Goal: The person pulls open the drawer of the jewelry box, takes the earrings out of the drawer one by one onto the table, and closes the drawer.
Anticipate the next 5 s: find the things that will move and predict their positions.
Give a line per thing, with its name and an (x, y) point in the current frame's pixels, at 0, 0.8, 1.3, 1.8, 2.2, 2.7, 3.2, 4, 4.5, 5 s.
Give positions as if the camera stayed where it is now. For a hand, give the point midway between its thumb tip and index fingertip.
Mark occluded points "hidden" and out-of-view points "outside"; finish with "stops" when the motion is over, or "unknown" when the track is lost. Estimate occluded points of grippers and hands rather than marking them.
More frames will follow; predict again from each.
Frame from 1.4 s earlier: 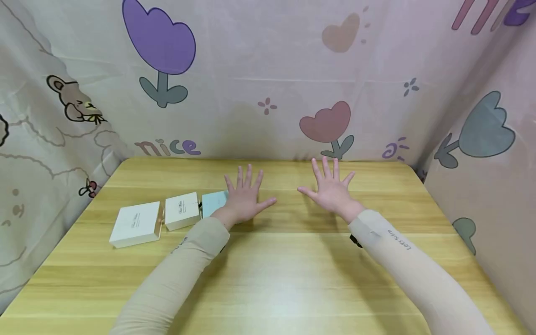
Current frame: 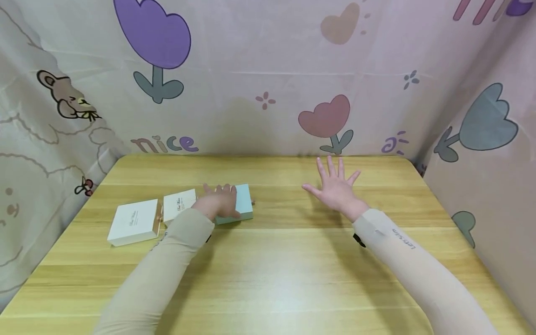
light blue jewelry box: (234, 203) (258, 199) (261, 199) (272, 193) (274, 190) (273, 191) (272, 192) stops
left hand: (231, 202) (250, 200) (248, 200) (261, 195) (263, 194) unknown
right hand: (307, 171) (317, 173) (319, 173) (316, 175) (308, 179) (287, 189) (283, 193) (289, 194) (297, 195) (299, 195)

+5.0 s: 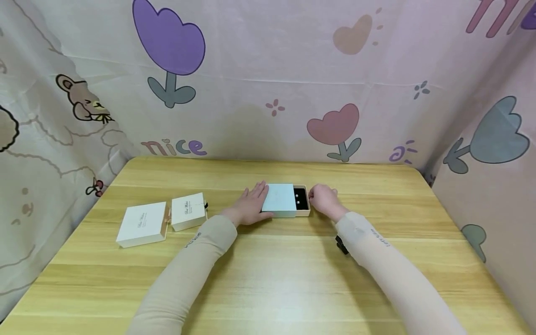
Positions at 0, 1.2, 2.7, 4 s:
pearl stud earring: (297, 195) (305, 199) (314, 193) (335, 189)
pearl stud earring: (298, 202) (306, 207) stops
right hand: (306, 201) (313, 197) (312, 194) (333, 191)

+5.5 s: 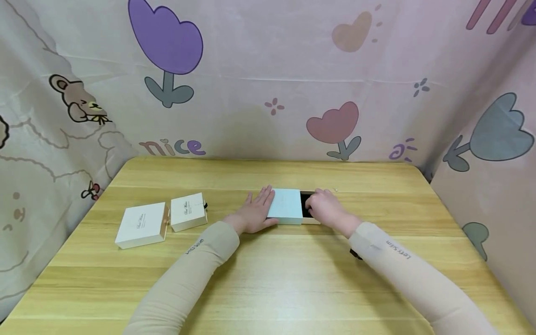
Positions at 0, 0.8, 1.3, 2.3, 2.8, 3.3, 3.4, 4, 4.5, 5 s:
pearl stud earring: (309, 208) (334, 182) (342, 188) hidden hidden hidden hidden (346, 190) stops
right hand: (305, 211) (332, 183) (341, 187) (336, 177) (313, 204) (312, 208) (312, 207) (306, 207) (301, 207) (301, 208)

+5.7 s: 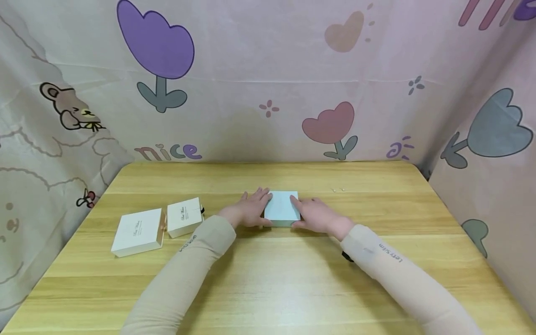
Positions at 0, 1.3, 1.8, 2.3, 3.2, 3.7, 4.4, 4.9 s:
light blue jewelry box: (282, 208) (295, 185) stops
small white jewelry box with black pull tab: (184, 217) (184, 217) (184, 217) (184, 217) (192, 218) (222, 213) (241, 212) (243, 212)
left hand: (268, 210) (283, 189) (282, 189) (279, 193) (192, 218) (226, 218) (248, 208) (233, 211)

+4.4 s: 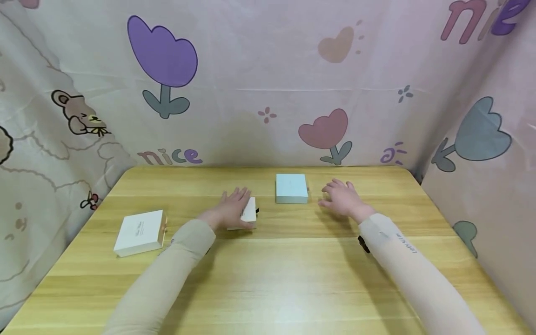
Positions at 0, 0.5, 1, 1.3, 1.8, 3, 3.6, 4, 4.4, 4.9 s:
small white jewelry box with black pull tab: (240, 213) (242, 212) (262, 213) (268, 214) hidden (276, 214) stops
left hand: (246, 209) (232, 212) (252, 212) (259, 211) unknown
right hand: (317, 197) (320, 200) (322, 201) (323, 201) (311, 201) (285, 211) (289, 213) (296, 212) (300, 212) (307, 212)

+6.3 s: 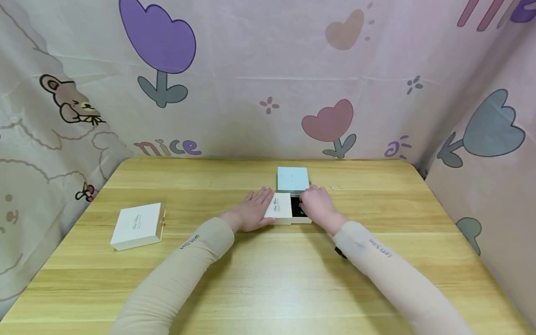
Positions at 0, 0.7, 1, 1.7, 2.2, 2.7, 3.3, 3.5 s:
small silver earring: (301, 203) (302, 200) (312, 188) (341, 192) (341, 193) hidden hidden hidden
right hand: (297, 207) (297, 204) (307, 191) (339, 192) (339, 194) (341, 190) (314, 195) (305, 202)

